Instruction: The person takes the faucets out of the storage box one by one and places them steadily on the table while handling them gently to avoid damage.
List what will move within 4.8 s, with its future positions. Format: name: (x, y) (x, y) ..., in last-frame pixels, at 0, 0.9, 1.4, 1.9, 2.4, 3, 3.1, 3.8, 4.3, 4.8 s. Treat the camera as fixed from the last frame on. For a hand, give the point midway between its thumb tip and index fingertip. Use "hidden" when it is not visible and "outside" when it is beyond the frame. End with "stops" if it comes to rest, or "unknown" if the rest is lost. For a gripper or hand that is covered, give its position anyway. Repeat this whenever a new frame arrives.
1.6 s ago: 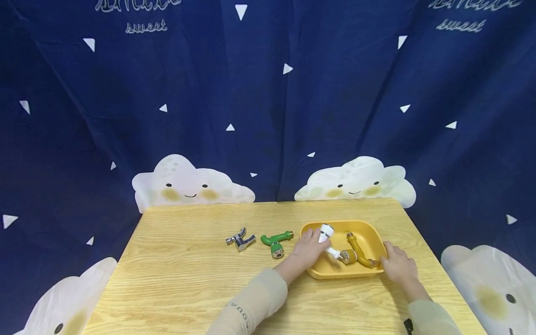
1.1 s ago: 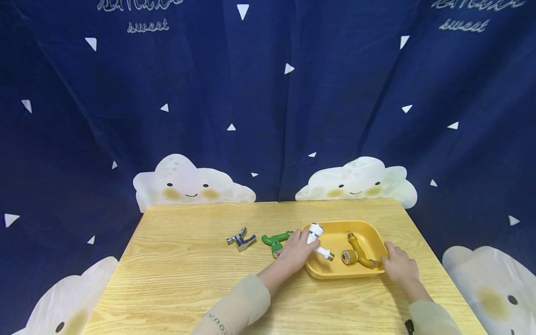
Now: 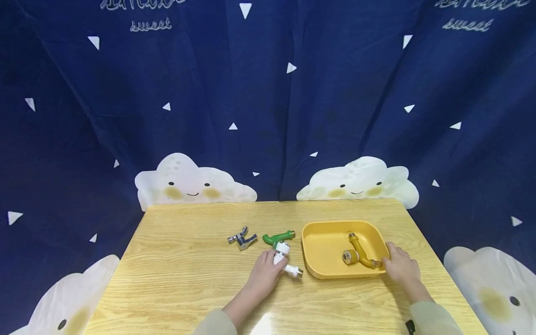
white faucet: (282, 262) (271, 265) (268, 266) stops
left hand: (289, 265) (277, 268) (274, 269) (275, 269) (276, 269) (276, 268) (276, 266) (303, 251) (336, 251) (351, 254)

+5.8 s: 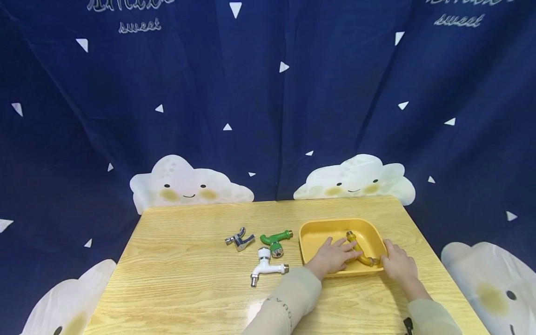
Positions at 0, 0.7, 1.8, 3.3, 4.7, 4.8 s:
yellow faucet: (358, 253) hidden (345, 252) stops

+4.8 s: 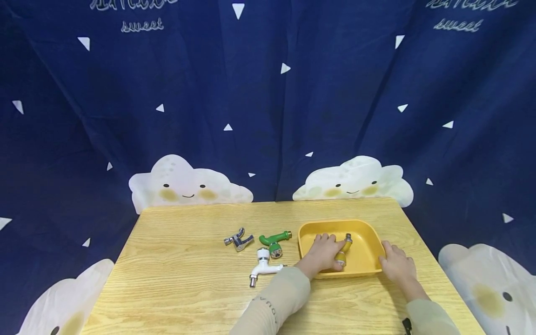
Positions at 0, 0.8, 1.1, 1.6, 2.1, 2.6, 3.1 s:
yellow faucet: (340, 252) (331, 242) (318, 242) (289, 245) (258, 251) (241, 261) (237, 267)
left hand: (347, 256) (336, 247) (324, 247) (296, 249) (265, 256) (247, 265) (243, 271)

